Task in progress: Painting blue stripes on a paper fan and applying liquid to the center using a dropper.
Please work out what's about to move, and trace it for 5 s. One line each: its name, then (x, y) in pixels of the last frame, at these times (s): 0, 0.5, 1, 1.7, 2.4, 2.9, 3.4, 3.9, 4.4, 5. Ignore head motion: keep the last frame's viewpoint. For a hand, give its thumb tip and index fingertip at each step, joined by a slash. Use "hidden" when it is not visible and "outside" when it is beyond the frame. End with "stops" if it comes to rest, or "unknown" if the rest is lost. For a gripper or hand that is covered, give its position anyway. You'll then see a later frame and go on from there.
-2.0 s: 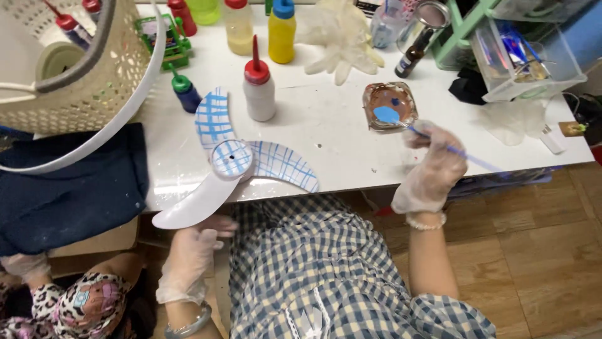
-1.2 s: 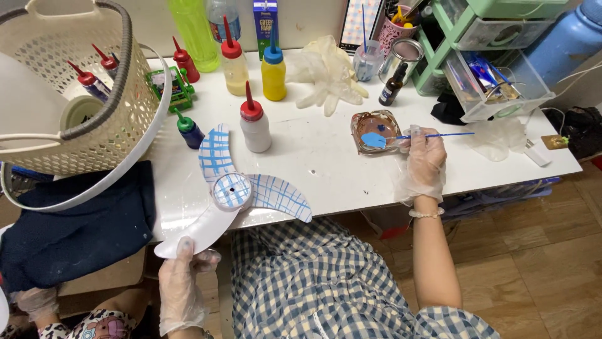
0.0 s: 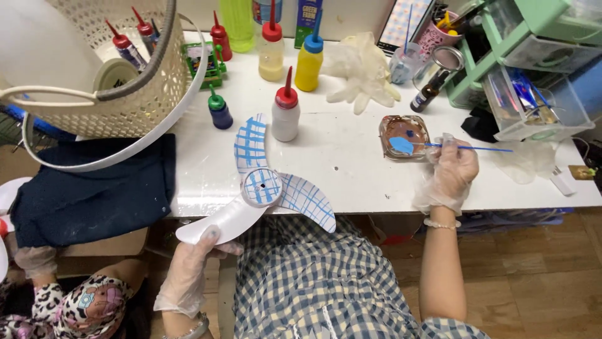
white three-blade fan with blue plaid: (262, 186) (264, 192) (267, 202) (288, 211) (295, 209) stops
thin blue paintbrush: (461, 147) (464, 163) (343, 183) (349, 229) (359, 230) (365, 230) (357, 237) (359, 240) (359, 235) (336, 227)
left hand: (214, 230)/(235, 251) (221, 235)/(230, 223) (225, 244)/(235, 231) (236, 245)/(239, 224) (249, 244)/(248, 226) (250, 245)/(252, 226) stops
right hand: (450, 134)/(444, 144) (457, 149)/(448, 150) (326, 178)/(325, 181) (336, 219)/(330, 224) (328, 216)/(334, 215) (338, 216)/(339, 214) (331, 226)/(332, 222) (330, 226)/(334, 222) (329, 223)/(331, 221) (315, 218)/(307, 219)

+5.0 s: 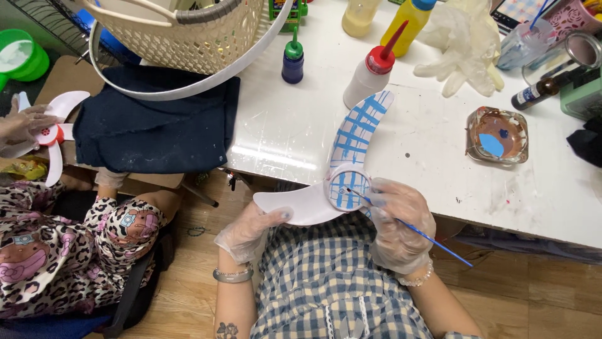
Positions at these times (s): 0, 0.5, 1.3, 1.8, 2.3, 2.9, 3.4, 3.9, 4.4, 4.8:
white three-blade fan with blue plaid: (348, 189) (347, 190) (348, 189) (347, 190) (345, 189) (280, 183) (303, 146) stops
thin blue paintbrush: (409, 226) (394, 219) (400, 218) (412, 221) (438, 215) (566, 179) (534, 143) stops
small brown glass bottle: (531, 95) (531, 95) (531, 95) (531, 95) (531, 95) (531, 95) (531, 95) (531, 95) (532, 84) (521, 103)
dropper with black cap: (563, 79) (563, 79) (563, 79) (563, 79) (563, 79) (563, 79) (563, 79) (563, 79) (566, 67) (575, 82)
left hand: (295, 211)/(298, 194) (295, 213)/(298, 195) (296, 212)/(298, 194) (295, 213)/(298, 195) (287, 215)/(293, 193) (213, 215)/(211, 195) (239, 197)/(252, 204) (295, 231)/(297, 239) (428, 215)/(432, 199) (567, 122)/(564, 78)
right hand: (381, 208)/(375, 208) (359, 197)/(359, 200) (369, 197)/(367, 199) (378, 198)/(378, 203) (411, 197)/(408, 195) (550, 163)/(541, 147) (505, 172)/(531, 134) (581, 110)/outside (543, 60)/(569, 86) (549, 88)/(565, 76)

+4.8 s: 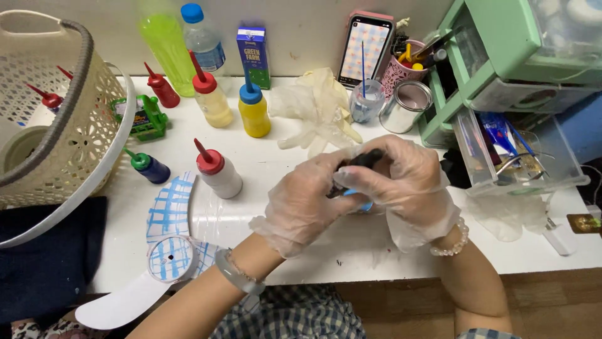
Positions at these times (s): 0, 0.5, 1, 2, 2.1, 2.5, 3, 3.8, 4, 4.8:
small brown glass bottle: (340, 181) (335, 205) (337, 202) (335, 214) (326, 209) (314, 213) (317, 215) (320, 218) (323, 221) (328, 146)
dropper with black cap: (367, 159) (363, 194) (362, 196) (414, 180) (420, 173) (391, 176) (388, 176) (396, 180) (395, 204) (336, 133)
left hand: (367, 199)/(359, 157) (357, 238)/(363, 216) (351, 230)/(360, 197) (343, 240)/(358, 224) (337, 234)/(347, 220) (329, 236)/(335, 209) (330, 241)/(338, 211) (332, 245)/(341, 214) (333, 246)/(342, 228) (342, 160)/(340, 139)
right hand: (347, 170)/(359, 155) (347, 213)/(344, 196) (368, 201)/(353, 190) (421, 180)/(436, 163) (428, 170)/(440, 154) (397, 170)/(397, 162) (395, 168)/(395, 165) (403, 176)/(407, 171) (406, 204)/(425, 196) (402, 210)/(393, 205)

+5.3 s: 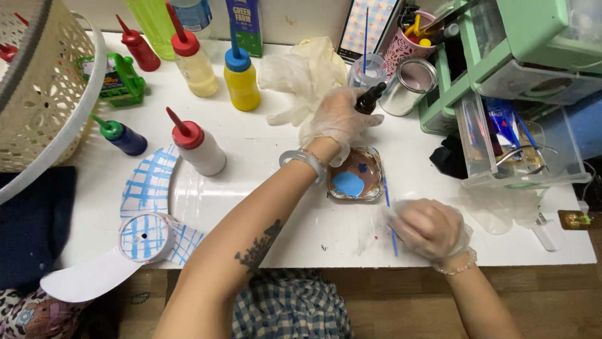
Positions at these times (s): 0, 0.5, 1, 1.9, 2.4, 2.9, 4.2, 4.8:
white three-blade fan with blue plaid: (145, 236) (145, 236) (145, 236) (145, 236) (145, 236) (145, 236) (158, 242) (141, 315)
thin blue paintbrush: (389, 209) (418, 193) (408, 191) (407, 190) (407, 189) (405, 189) (407, 179) (206, 338)
left hand: (380, 121)/(371, 97) (386, 121)/(372, 103) (355, 148)/(343, 119) unknown
right hand: (400, 220)/(392, 219) (417, 186)/(428, 188) (407, 189)/(418, 190) (407, 189)/(413, 191) (405, 188)/(411, 190) (404, 190)/(407, 191) (415, 167)/(420, 179) (222, 336)/outside

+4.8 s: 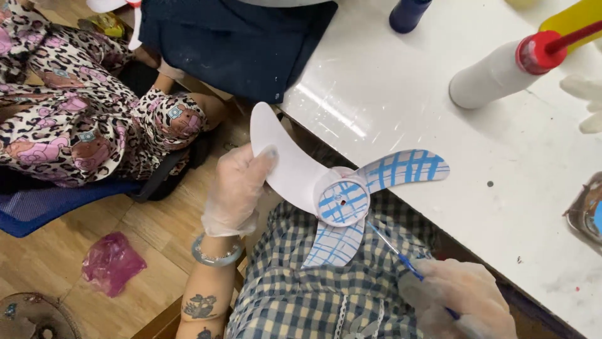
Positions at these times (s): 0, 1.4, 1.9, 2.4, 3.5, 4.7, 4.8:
white three-blade fan with blue plaid: (342, 202) (356, 218) stops
thin blue paintbrush: (420, 278) (411, 287) (412, 288) (411, 287) (413, 292) (411, 309) (440, 314)
left hand: (275, 151)/(286, 162) (326, 187)/(313, 173) (324, 187)/(312, 170) (325, 187)/(311, 174) (325, 186)/(310, 174) (326, 186)/(315, 167) (326, 186)/(314, 167)
right hand: (432, 285)/(423, 297) (392, 271)/(428, 299) (385, 280)/(425, 292) (387, 281)/(420, 292) (386, 280)/(416, 283) (412, 287)/(433, 295) (403, 307)/(421, 292)

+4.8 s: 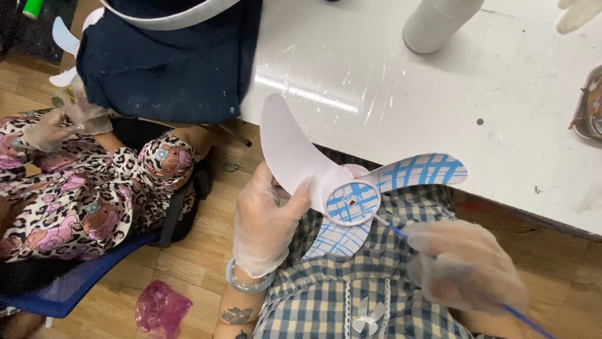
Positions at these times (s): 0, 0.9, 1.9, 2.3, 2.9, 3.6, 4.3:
white three-blade fan with blue plaid: (352, 202) (349, 188) (344, 182) (348, 186) stops
thin blue paintbrush: (459, 276) (457, 275) (428, 277) (420, 278) (402, 260) (398, 271) (385, 256)
left hand: (310, 184)/(294, 168) (315, 166)/(302, 159) (322, 159)/(324, 159) (324, 159)/(325, 171) stops
right hand: (421, 280)/(434, 259) (433, 256)/(434, 248) (403, 248)/(423, 270) (391, 245)/(402, 254) (387, 238)/(379, 224) (372, 246)/(376, 241) (366, 238)/(366, 235)

